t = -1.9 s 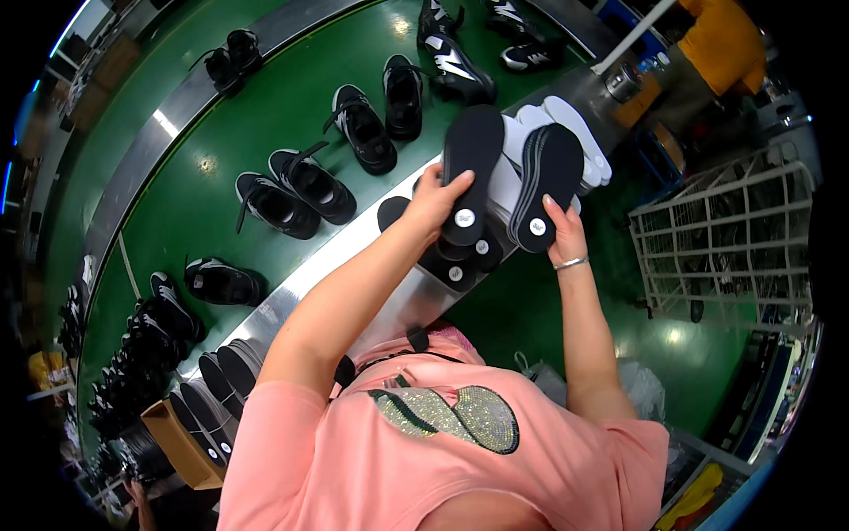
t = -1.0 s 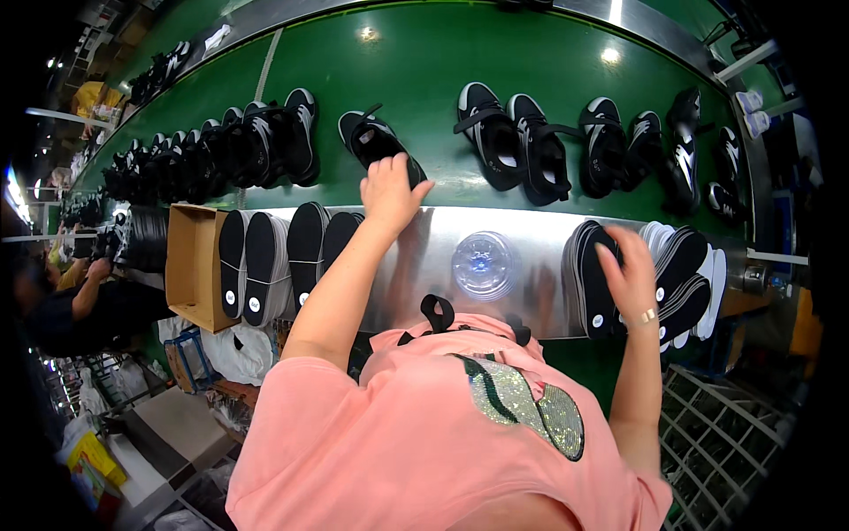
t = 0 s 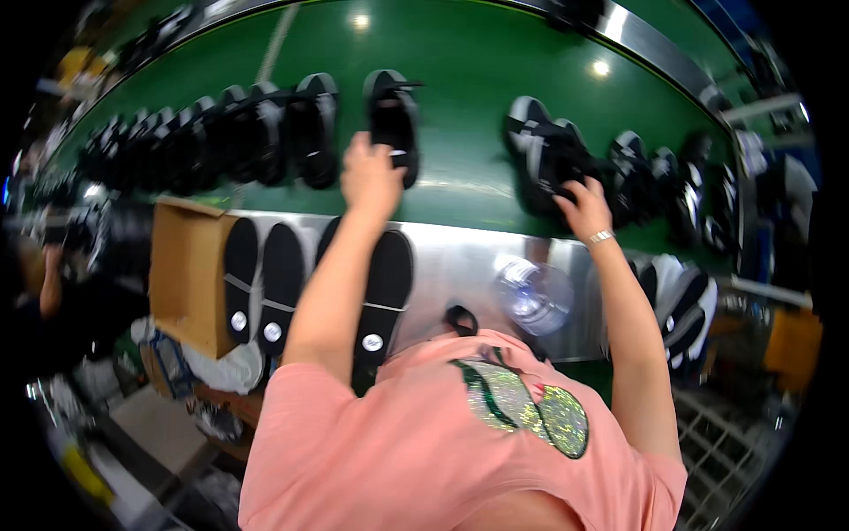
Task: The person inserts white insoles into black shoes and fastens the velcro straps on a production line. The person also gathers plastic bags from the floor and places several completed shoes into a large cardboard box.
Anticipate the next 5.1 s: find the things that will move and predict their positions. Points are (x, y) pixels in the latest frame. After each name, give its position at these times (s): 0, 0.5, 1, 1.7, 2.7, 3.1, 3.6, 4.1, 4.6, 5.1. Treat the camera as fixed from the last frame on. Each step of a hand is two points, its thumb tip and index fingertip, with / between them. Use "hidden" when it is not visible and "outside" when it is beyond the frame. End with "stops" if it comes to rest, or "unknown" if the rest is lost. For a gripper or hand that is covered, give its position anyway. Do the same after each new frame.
black and grey velcro shoe: (533, 153) (528, 150) (523, 167) (519, 173) (513, 175) (509, 174) (511, 175) (485, 148) (465, 143) (465, 143)
black and grey velcro shoe: (573, 159) (572, 166) (572, 166) (572, 166) (572, 166) (572, 166) (572, 166) (572, 166) (571, 183) (569, 181)
black insole with white sticker: (623, 299) (623, 294) (620, 295) (538, 187) (529, 203) (518, 196) (524, 198) (500, 163) (492, 162) (492, 162)
left hand: (402, 170)/(389, 150) (552, 169)/(550, 140) (527, 127)/(526, 129) (537, 149)/(529, 135) (534, 144)/(523, 136) (526, 140)/(515, 135) (528, 146)/(517, 142) (492, 120)/(493, 101) (569, 193)/(573, 151) (571, 182)/(576, 168)
right hand: (559, 202)/(567, 189) (615, 312)/(630, 303) (605, 319)/(625, 311) (558, 207)/(558, 206) (537, 204)/(533, 202) (536, 206)/(535, 203) (528, 161)/(521, 170) (597, 276)/(594, 269) (651, 299)/(657, 291) (646, 309)/(660, 301)

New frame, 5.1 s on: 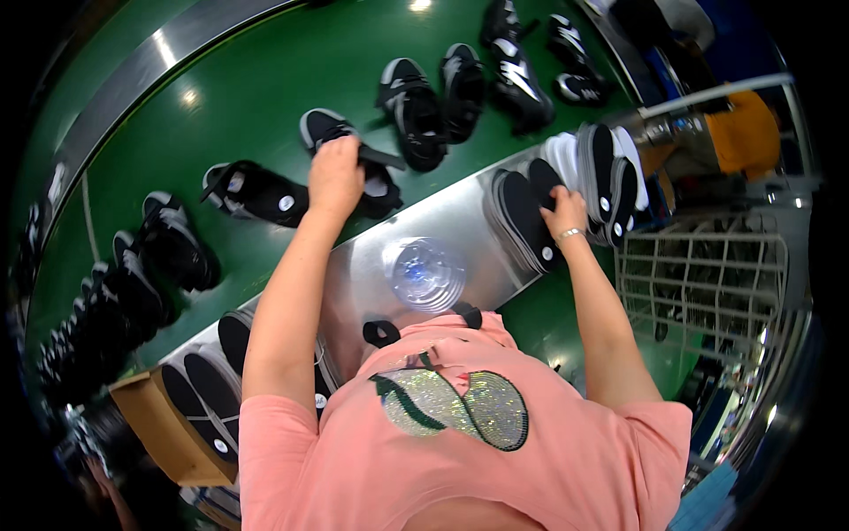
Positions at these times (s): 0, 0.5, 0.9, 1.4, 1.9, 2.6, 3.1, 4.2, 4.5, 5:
black and grey velcro shoe: (352, 162) (361, 168) (350, 169) (348, 169) (345, 166) (348, 165) (342, 172) (303, 162) stops
black and grey velcro shoe: (413, 113) (413, 113) (413, 113) (413, 113) (413, 113) (413, 113) (413, 113) (411, 132) (411, 134) (395, 142)
black insole with white sticker: (548, 189) (503, 142) (376, 183) (367, 181) (364, 180) (373, 175) (367, 192) (315, 175) (315, 175) hidden
black insole with white sticker: (524, 216) (524, 216) (524, 216) (524, 216) (524, 216) (524, 216) (524, 216) (543, 193) (550, 180) (417, 152)
left hand: (358, 159)/(352, 144) (348, 137)/(346, 138) (342, 136)/(335, 140) (336, 139)/(330, 142) (334, 142)/(331, 145) (342, 137)/(336, 139) (336, 141)/(334, 141) (422, 149)/(403, 120) (422, 122)/(412, 113) (390, 105)/(383, 120)
right hand: (544, 210)/(554, 193) (511, 174)/(518, 164) (385, 181)/(389, 175) (396, 206)/(392, 183) (376, 189)/(375, 187) (389, 202)/(390, 186) (352, 157)/(353, 167) (536, 218)/(549, 198) (544, 204)/(554, 193) (415, 157)/(415, 151)

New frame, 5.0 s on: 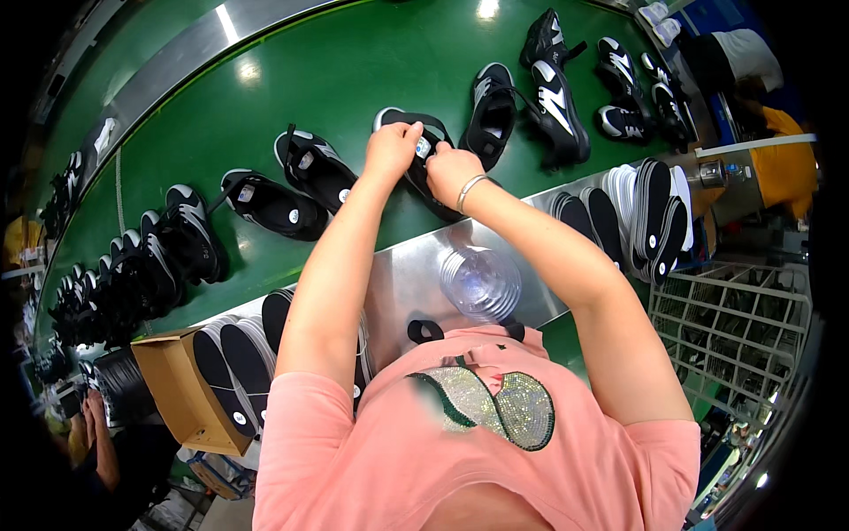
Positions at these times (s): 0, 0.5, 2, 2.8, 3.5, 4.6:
black insole with white sticker: (438, 179) (462, 182) (444, 171) (450, 181) (451, 176) (458, 181)
left hand: (420, 123)/(414, 137) (414, 126)/(406, 131) (433, 129)/(428, 131) (426, 141)/(428, 133) (427, 137)/(426, 134) (426, 133)/(428, 135)
right hand: (440, 180)/(441, 174) (492, 218)/(503, 204) (462, 185)/(463, 174) (460, 191)/(459, 186) (463, 199)/(460, 188) (444, 149)/(446, 157)

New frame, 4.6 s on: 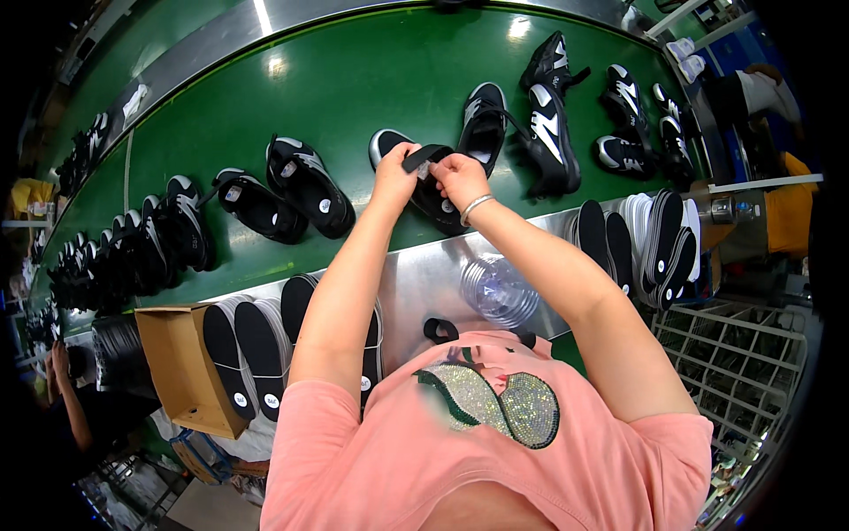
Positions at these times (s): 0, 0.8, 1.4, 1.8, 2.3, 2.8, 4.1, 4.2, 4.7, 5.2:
black and grey velcro shoe: (422, 181) (356, 175) stops
black and grey velcro shoe: (483, 127) (465, 147) (465, 170) (457, 173) (459, 172) (456, 170) (461, 176) (450, 167) (421, 160) (421, 160)
black and grey velcro shoe: (549, 139) (549, 139) (549, 139) (549, 139) (549, 139) (549, 139) (549, 139) (549, 139) (539, 139) (517, 138)
black insole with white sticker: hidden (693, 257) (683, 263) (550, 223) (485, 187) (470, 191) (481, 192) (468, 178) (442, 168) (442, 168)
left hand: (415, 149)/(418, 151) (490, 188)/(482, 173) (469, 150)/(459, 134) (469, 144)/(458, 141) (457, 138)/(450, 140) (454, 140)/(450, 145) (452, 138)/(444, 137) (437, 133)/(430, 125) (539, 184)/(523, 181) (532, 203)/(528, 182)
right hand: (429, 166)/(432, 174) (671, 235)/(675, 230) (697, 247)/(701, 257) (538, 219)/(537, 223) (505, 216)/(508, 191) (479, 193)/(478, 193) (493, 174)/(491, 184) (536, 204)/(532, 208) (576, 266)/(577, 253) (541, 101)/(555, 99)

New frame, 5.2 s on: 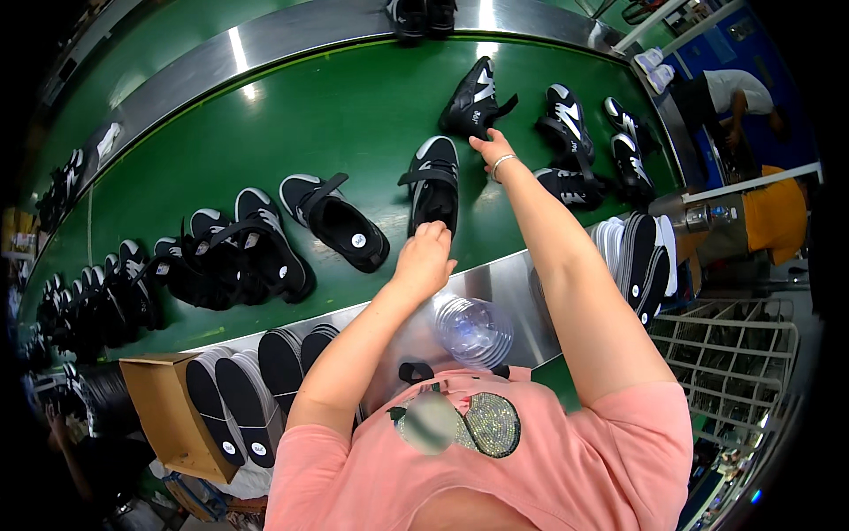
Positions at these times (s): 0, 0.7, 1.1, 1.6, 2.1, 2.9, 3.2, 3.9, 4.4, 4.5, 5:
black and grey velcro shoe: (434, 189) (418, 194) (431, 188) (450, 176) (473, 175) (434, 208) (433, 211) (418, 222) (415, 223) stops
black and grey velcro shoe: (474, 101) (470, 146) (461, 187) stops
black and grey velcro shoe: (570, 187) (570, 187) (556, 186) (541, 170) (497, 163) stops
black and grey velcro shoe: (566, 125) (566, 125) (566, 125) (566, 125) (561, 112) (542, 175) stops
black insole with white sticker: hidden hidden hidden hidden hidden (648, 252) (649, 241) (454, 238) (437, 235) (433, 238) (426, 240)
left hand: (451, 257)/(447, 234) (450, 244)/(447, 233) (463, 242)/(459, 226) (477, 234)/(474, 218) (502, 232)/(498, 218) (452, 239)/(438, 229) (434, 217)/(419, 188) (414, 189)/(406, 197) (410, 189)/(403, 199) stops
right hand: (470, 138)/(488, 132) (494, 169)/(496, 163) (576, 189)/(571, 180) (548, 170)/(561, 159) (560, 131)/(587, 121) (525, 222)/(523, 211) (631, 242)/(646, 240) (486, 259)/(481, 254) (464, 259)/(465, 244) (455, 253)/(454, 245) (437, 248)/(436, 245)

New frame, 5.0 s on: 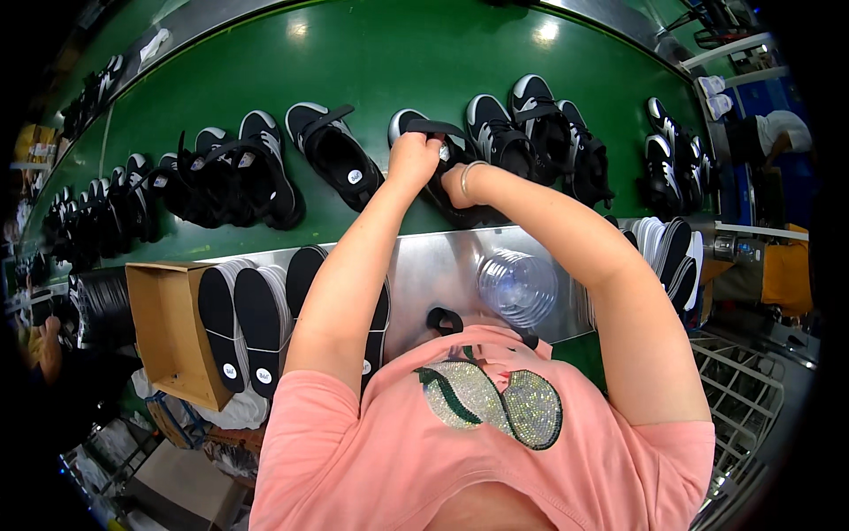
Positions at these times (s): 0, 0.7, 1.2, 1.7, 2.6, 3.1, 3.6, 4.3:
black and grey velcro shoe: (439, 165) (437, 164) (430, 166) (396, 155) stops
black and grey velcro shoe: (497, 138) (497, 138) (497, 138) (493, 160) (475, 159) (489, 162) stops
black and grey velcro shoe: (584, 153) (584, 153) (584, 153) (584, 153) (584, 153) (584, 153) (584, 153) (572, 124)
black and grey velcro shoe: (662, 173) (662, 173) (662, 173) (662, 173) (658, 142) (646, 135) stops
black insole with white sticker: (451, 189) (453, 188) (448, 184) (422, 172) (422, 172) (422, 172) (422, 172) hidden
left hand: (441, 135)/(434, 138) (434, 142)/(434, 139) (415, 133)/(414, 123) (504, 182)/(497, 118) (485, 156)/(478, 124) (503, 166)/(493, 132) (505, 174)/(503, 140) (505, 167)/(498, 139)
right hand: (460, 200)/(459, 198) (464, 216)/(458, 203) (473, 184)/(475, 194) (558, 253)/(555, 237) (657, 157)/(661, 155) (638, 214)/(639, 214) (520, 155)/(522, 148) (551, 172)/(559, 162)

